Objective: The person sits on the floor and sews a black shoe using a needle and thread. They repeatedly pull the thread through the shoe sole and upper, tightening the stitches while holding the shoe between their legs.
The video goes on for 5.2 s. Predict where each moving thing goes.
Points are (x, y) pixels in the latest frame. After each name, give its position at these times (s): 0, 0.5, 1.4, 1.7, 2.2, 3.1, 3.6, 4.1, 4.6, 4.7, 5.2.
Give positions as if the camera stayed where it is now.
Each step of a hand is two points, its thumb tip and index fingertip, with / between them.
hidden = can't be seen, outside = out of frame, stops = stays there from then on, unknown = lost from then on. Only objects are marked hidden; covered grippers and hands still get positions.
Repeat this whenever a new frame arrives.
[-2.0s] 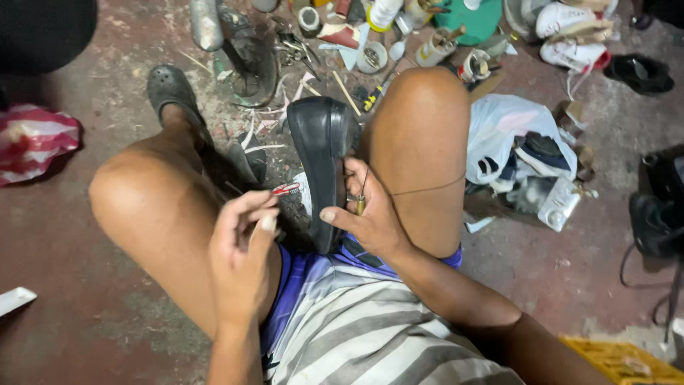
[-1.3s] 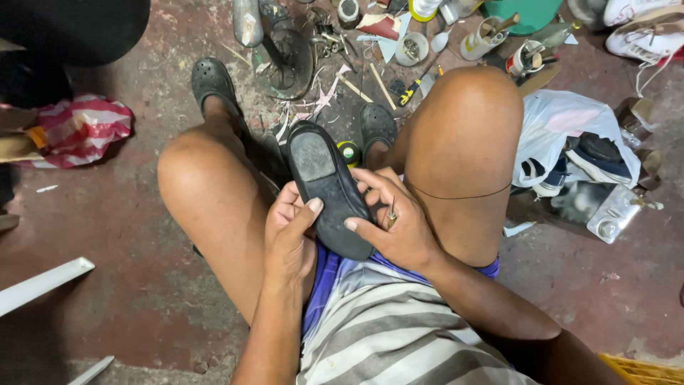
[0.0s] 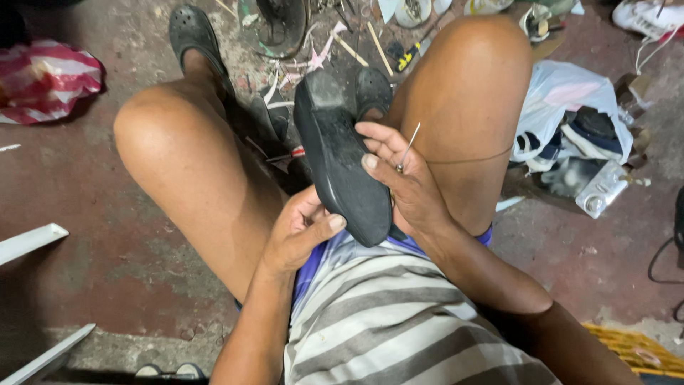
black flat shoe: (341, 160) (313, 180) (318, 185) (314, 187) (316, 189) (306, 179) (319, 190) (317, 187) (333, 186) (336, 181) (338, 175)
wooden-handled sewing awl: (401, 166) (424, 211) (393, 219) (384, 212) (374, 218) (378, 214) (405, 262) (378, 259) (421, 234) (424, 235) hidden
left hand: (335, 220)/(350, 187) (283, 207)/(310, 167) (314, 226)/(317, 160) (316, 231)/(316, 161) (317, 245)/(319, 160) (332, 236)/(322, 172) (311, 254)/(317, 162) (330, 257)/(325, 180) (391, 245)/(383, 228) (399, 240)/(390, 225) (403, 233)/(395, 218)
right hand: (366, 159)/(359, 127) (396, 228)/(389, 220) (359, 222)/(351, 212) (344, 225)/(344, 218) (334, 236)/(344, 231) (348, 231)/(354, 219) (376, 256)/(350, 236) (387, 261)/(358, 238) (448, 251)/(425, 229) (448, 247)/(426, 225) (448, 250)/(424, 219)

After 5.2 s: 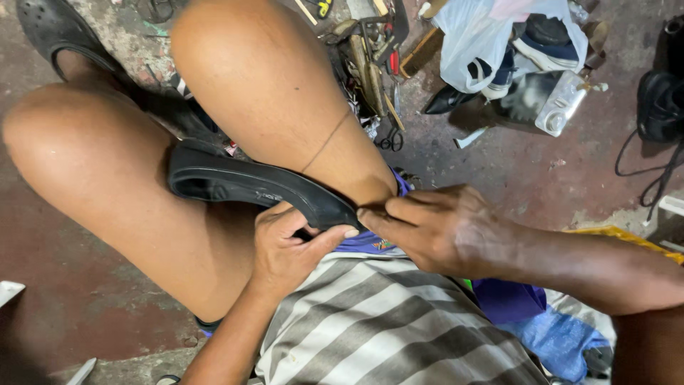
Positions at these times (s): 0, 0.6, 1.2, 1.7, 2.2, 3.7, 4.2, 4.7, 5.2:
black flat shoe: (262, 185) (268, 189) (268, 190) (274, 194) (266, 196) (270, 183) (272, 193) (273, 193) (276, 189)
wooden-handled sewing awl: hidden hidden hidden hidden (415, 205) (374, 225) (373, 230) hidden hidden
left hand: (351, 231)/(339, 217) (354, 232)/(344, 219) (350, 232)/(340, 220) (315, 246)/(311, 223) (271, 251)/(272, 254) (321, 226)/(319, 228) (316, 238)/(307, 241) (311, 234)/(307, 239) (305, 249)/(287, 230)
right hand: (402, 240)/(369, 213) (391, 231)/(373, 220) (376, 225)/(377, 223) (401, 222)/(383, 216) (405, 221)/(387, 215) (404, 240)/(380, 216) (379, 242)/(393, 229) (376, 242)/(415, 218) (410, 220)/(427, 211)

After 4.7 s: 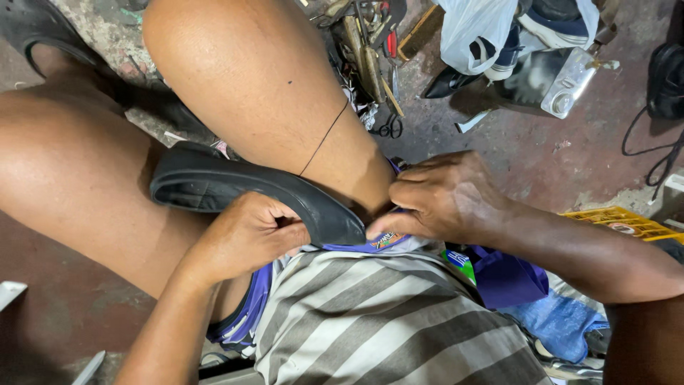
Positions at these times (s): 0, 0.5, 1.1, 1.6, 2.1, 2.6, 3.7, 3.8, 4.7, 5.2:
black flat shoe: (260, 190) (257, 192) (257, 192) (257, 192) (257, 192) (257, 192) (257, 192) (257, 192) (260, 195) (271, 202)
wooden-handled sewing awl: hidden hidden (401, 222) (419, 211) (439, 200) (444, 204) (429, 223) (421, 225) hidden hidden
black thread: (325, 139) (325, 139) (330, 132) (333, 128) (325, 157) (319, 162) (320, 163) (321, 163) (375, 237) (373, 241)
left hand: (306, 227)/(303, 232) (298, 246)/(277, 229) (362, 230)/(364, 217) (357, 246)/(370, 208) (362, 263)/(399, 195) (355, 264)/(389, 213) (354, 259)/(376, 207) (355, 258)/(375, 200) (356, 264)/(385, 190) (359, 271)/(387, 229)
right hand: (374, 232)/(414, 205) (408, 207)/(426, 196) (376, 253)/(377, 229) (401, 237)/(400, 235) (423, 218)/(417, 221) (407, 218)/(411, 223) (385, 242)/(392, 237) (374, 244)/(380, 237) (575, 72)/(591, 63) (388, 243)/(380, 204)

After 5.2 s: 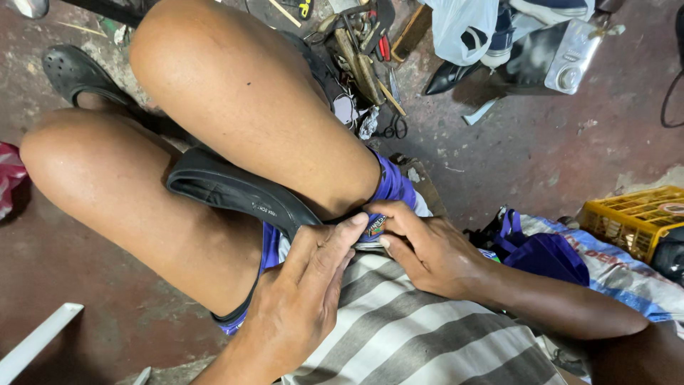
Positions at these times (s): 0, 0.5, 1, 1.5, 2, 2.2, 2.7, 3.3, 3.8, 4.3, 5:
black flat shoe: (248, 196) (247, 198) (258, 197) (261, 197) (279, 207) (278, 210) (281, 208) (282, 209) (285, 206) (280, 214) (280, 209)
wooden-handled sewing awl: hidden hidden hidden hidden (400, 231) (401, 233) (403, 236) (381, 229) (387, 228) (390, 232) (395, 232)
black thread: (365, 236) (362, 241) (360, 245) (356, 251) (361, 246) (360, 248) (363, 249) (280, 248) (228, 248) (286, 246) (367, 242)
left hand: (345, 261)/(359, 215) (335, 262)/(343, 225) (283, 234)/(288, 218) (308, 246)/(288, 247) (307, 251)/(298, 250) (305, 251)/(297, 250) (309, 248)/(299, 248) (309, 243)/(310, 234) (203, 250)/(197, 291) (290, 243)/(282, 232) (311, 240)/(290, 237)
right hand: (385, 239)/(375, 203) (371, 229)/(349, 210) (394, 219)/(380, 211) (392, 244)/(375, 240) (401, 238)/(381, 218) (416, 224)/(403, 217) (397, 262)/(376, 231) (352, 268)/(342, 221) (358, 259)/(350, 218) (369, 261)/(357, 219) (389, 277)/(358, 190)

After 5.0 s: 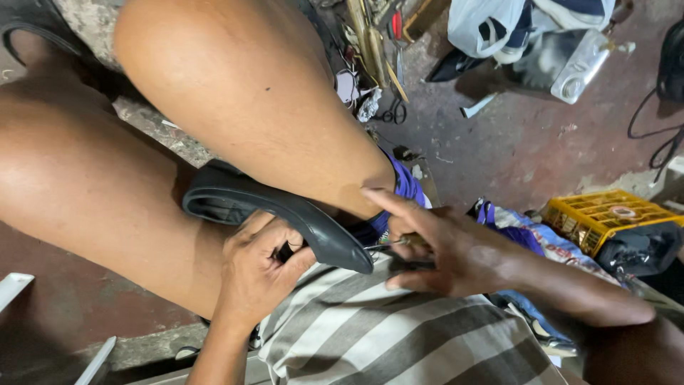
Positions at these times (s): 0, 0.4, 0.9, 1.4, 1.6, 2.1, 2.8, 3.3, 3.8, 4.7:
black flat shoe: (283, 212) (284, 213) (283, 216) (283, 216) (286, 213) (278, 201) (254, 228) (238, 227) (223, 214) (213, 186)
wooden-handled sewing awl: (406, 242) (400, 245) (392, 249) (400, 246) (387, 226) (366, 199) (445, 184) (353, 248) (312, 219) (295, 205)
black thread: (375, 250) (374, 261) (369, 267) (362, 271) hidden hidden hidden hidden hidden hidden
left hand: (316, 246)/(293, 242) (320, 241)/(301, 239) (255, 244)/(262, 253) (319, 252)/(290, 250) (313, 251)/(272, 255) (327, 274)/(319, 245) (222, 294)/(252, 204) (222, 294)/(241, 205) (266, 275)/(257, 233) (259, 244)/(257, 220)
right hand: (397, 288)/(368, 192) (368, 304)/(350, 218) (373, 291)/(382, 258) (406, 229)/(407, 244) (386, 219)/(393, 238) (365, 204)/(373, 226) (446, 156)/(422, 149) (326, 260)/(300, 240) (292, 249)/(286, 231) (283, 234)/(280, 224)

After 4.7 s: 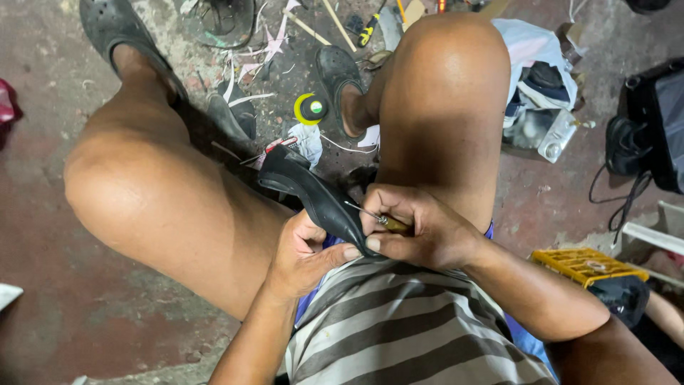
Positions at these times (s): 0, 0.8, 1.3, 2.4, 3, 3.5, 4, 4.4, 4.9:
wooden-handled sewing awl: (388, 221) (397, 215) (384, 270) (403, 238) (408, 240) (399, 246) (409, 241) (403, 243) (401, 241)
left hand: (356, 251)/(352, 232) (331, 275)/(342, 224) (329, 286)/(337, 244) (388, 249)/(377, 231) (392, 255)/(380, 238) (391, 253)/(380, 234) (393, 249)/(378, 231) stops
right hand: (372, 245)/(375, 235) (404, 227)/(385, 219) (406, 268)/(372, 258) (444, 250)/(408, 230) (444, 251)/(407, 230) (446, 265)/(401, 235) (444, 245)/(409, 230) (433, 238)/(404, 235) (429, 235)/(421, 239)

